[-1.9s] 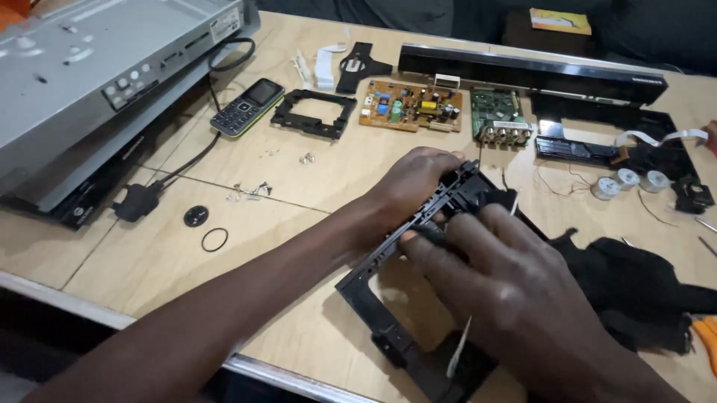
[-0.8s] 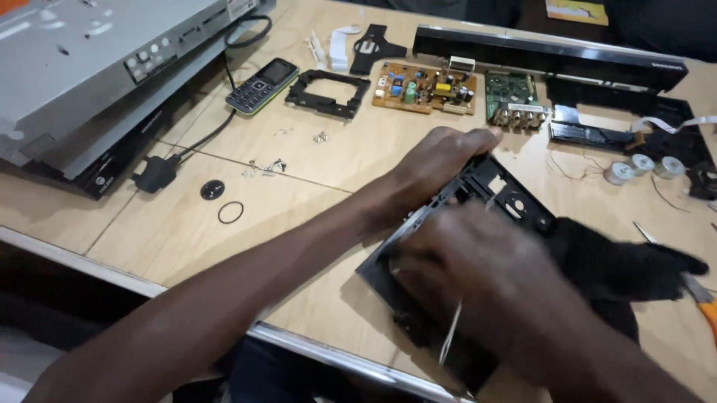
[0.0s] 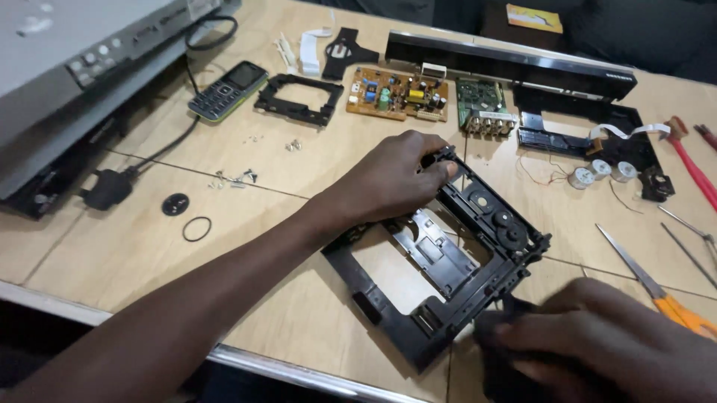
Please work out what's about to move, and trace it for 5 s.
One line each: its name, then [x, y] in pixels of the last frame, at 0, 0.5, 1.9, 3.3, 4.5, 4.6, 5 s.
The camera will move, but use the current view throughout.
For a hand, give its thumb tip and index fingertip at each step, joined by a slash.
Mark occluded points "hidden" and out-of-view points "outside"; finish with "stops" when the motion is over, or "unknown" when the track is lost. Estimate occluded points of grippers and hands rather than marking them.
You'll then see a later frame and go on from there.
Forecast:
black plastic disc drive chassis: [439, 257] [433, 262] [428, 271] [422, 271] [427, 265] [427, 266] [423, 261]
black cloth: [532, 364] [493, 355] [579, 346] [576, 309] [512, 250] [510, 261] [497, 279]
long metal needle: [495, 342] [529, 369] [651, 317] [561, 250] [511, 260] [531, 264] [492, 245]
left hand: [456, 164]/[449, 146] [424, 176]/[434, 174] [429, 182]/[438, 173] [449, 183]/[447, 177] [451, 185]/[448, 188] [459, 193]/[454, 189] [434, 214]/[465, 192]
right hand: [522, 363]/[487, 337] [449, 355]/[430, 313] [567, 291]/[529, 259] [487, 247]/[478, 238] [475, 249]/[470, 210] [490, 244]/[470, 225] [462, 221]/[446, 213]

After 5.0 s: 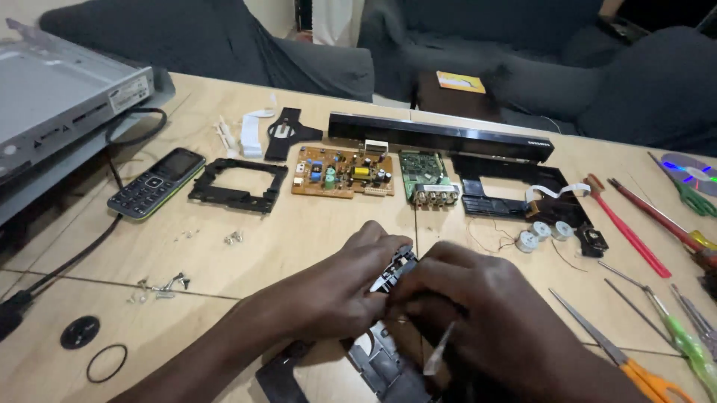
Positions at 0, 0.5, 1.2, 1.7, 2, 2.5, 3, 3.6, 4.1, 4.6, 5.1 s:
black cloth: [459, 375] [458, 373] [536, 386] outside outside outside outside outside outside outside outside
long metal needle: [448, 334] [431, 315] [491, 317] [536, 330] [517, 367] [495, 326] [520, 358] [501, 354] [493, 363] [517, 327] [507, 360]
left hand: [385, 302]/[414, 273] [372, 301]/[409, 277] [401, 309]/[413, 249] [399, 307]/[415, 267] [398, 308]/[418, 266] [404, 303]/[411, 266] [399, 305]/[409, 254] [401, 306]/[412, 263] [400, 307]/[407, 281] stops
right hand: [415, 308]/[397, 301] [393, 304]/[396, 273] [492, 319]/[459, 315] [516, 328]/[494, 334] [502, 352]/[472, 348] [467, 300]/[459, 289] [483, 350]/[449, 321] [475, 336]/[452, 326] [463, 359]/[449, 355] [460, 329]/[453, 308] [457, 330]/[455, 329]

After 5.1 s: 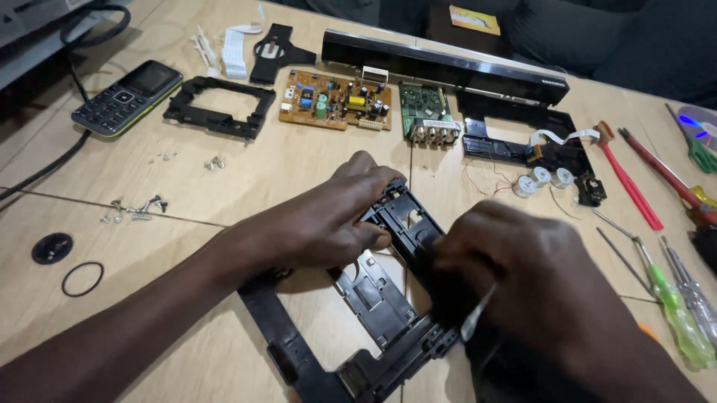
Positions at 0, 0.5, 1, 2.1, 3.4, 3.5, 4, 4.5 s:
black cloth: [515, 364] [522, 365] [537, 366] [529, 360] [527, 374] [543, 381] [538, 360] [560, 364]
long metal needle: [491, 293] [503, 298] [500, 288] [469, 281] [439, 239] [447, 247] [459, 213] [495, 259]
left hand: [390, 240]/[398, 211] [392, 244]/[405, 194] [394, 247]/[409, 200] [392, 246]/[396, 221] [370, 241]/[401, 221] [375, 237]/[402, 221] [390, 244]/[408, 212] [388, 245]/[418, 190]
right hand: [444, 264]/[442, 263] [470, 281]/[470, 267] [452, 263]/[444, 261] [432, 262]/[429, 268] [408, 225]/[401, 216] [406, 246]/[398, 243] [446, 209]/[437, 207] [470, 275]/[458, 258]

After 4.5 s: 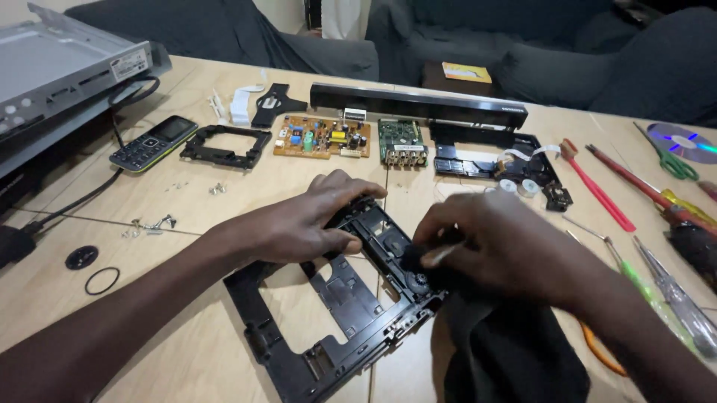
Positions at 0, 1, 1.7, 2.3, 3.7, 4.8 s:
black plastic disc drive chassis: [345, 293] [344, 298] [334, 274] [327, 249] [332, 265] [330, 261]
black cloth: [515, 341] [519, 328] [520, 320] [478, 332] [487, 343] [494, 320]
long metal needle: [450, 250] [499, 254] hidden hidden [442, 255] [494, 222]
left hand: [357, 245]/[384, 197] [359, 249]/[387, 203] [341, 226]/[353, 186] [342, 136]/[387, 145] [344, 148]/[370, 163] [344, 146]/[369, 164]
right hand: [429, 265]/[419, 251] [472, 246]/[448, 251] [459, 225]/[456, 233] [406, 252]/[411, 254] [444, 252]/[416, 239] [483, 223]/[445, 203]

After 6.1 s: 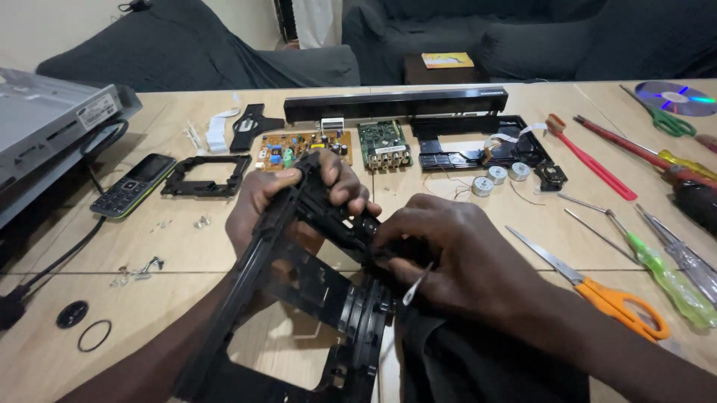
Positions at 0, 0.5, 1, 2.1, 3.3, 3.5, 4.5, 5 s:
black plastic disc drive chassis: [308, 285] [308, 298] [295, 297] [293, 304] [283, 289] [281, 297] [277, 298] [277, 301]
black cloth: [482, 358] [494, 366] [461, 325] [454, 369] [428, 313] [423, 311] [404, 296] [403, 292]
long metal needle: [427, 272] [438, 294] hidden [467, 322] [487, 289] [491, 283] [467, 299] [458, 311]
left hand: [292, 179]/[325, 183] [297, 186]/[333, 189] [298, 181]/[325, 187] [299, 178]/[322, 192] [278, 175]/[304, 183] [274, 175]/[301, 187] [275, 181]/[296, 186] [272, 183]/[296, 190]
right hand: [387, 267]/[375, 253] [401, 269]/[395, 264] [410, 249]/[407, 236] [400, 303]/[381, 291] [506, 203]/[439, 250] [516, 194]/[459, 227] [409, 272]/[429, 326] [405, 285]/[430, 338]

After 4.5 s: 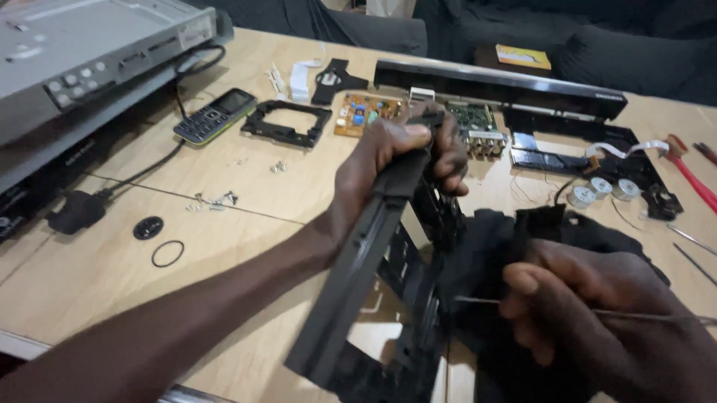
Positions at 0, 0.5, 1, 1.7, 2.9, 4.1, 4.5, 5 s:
black plastic disc drive chassis: [392, 260] [391, 263] [382, 262] [386, 251] [384, 234] [379, 245] [377, 234] [369, 241]
black cloth: [515, 291] [520, 287] [515, 279] [523, 267] [560, 250] [586, 284] [533, 278] [498, 263]
long metal needle: [583, 311] [571, 321] [530, 349] [588, 315] [450, 300] [456, 254] [714, 294] [613, 326]
left hand: [423, 132]/[439, 143] [419, 134]/[437, 147] [422, 127]/[430, 131] [415, 120]/[429, 125] [417, 107]/[430, 119] [408, 117]/[427, 127] [405, 118]/[424, 127] [401, 126]/[420, 125]
right hand: [515, 266]/[522, 328] [510, 279]/[524, 341] [502, 321]/[511, 377] [533, 269]/[537, 337] [446, 322]/[406, 307] [413, 238]/[408, 225] [610, 260]/[529, 225] [522, 309]/[513, 294]

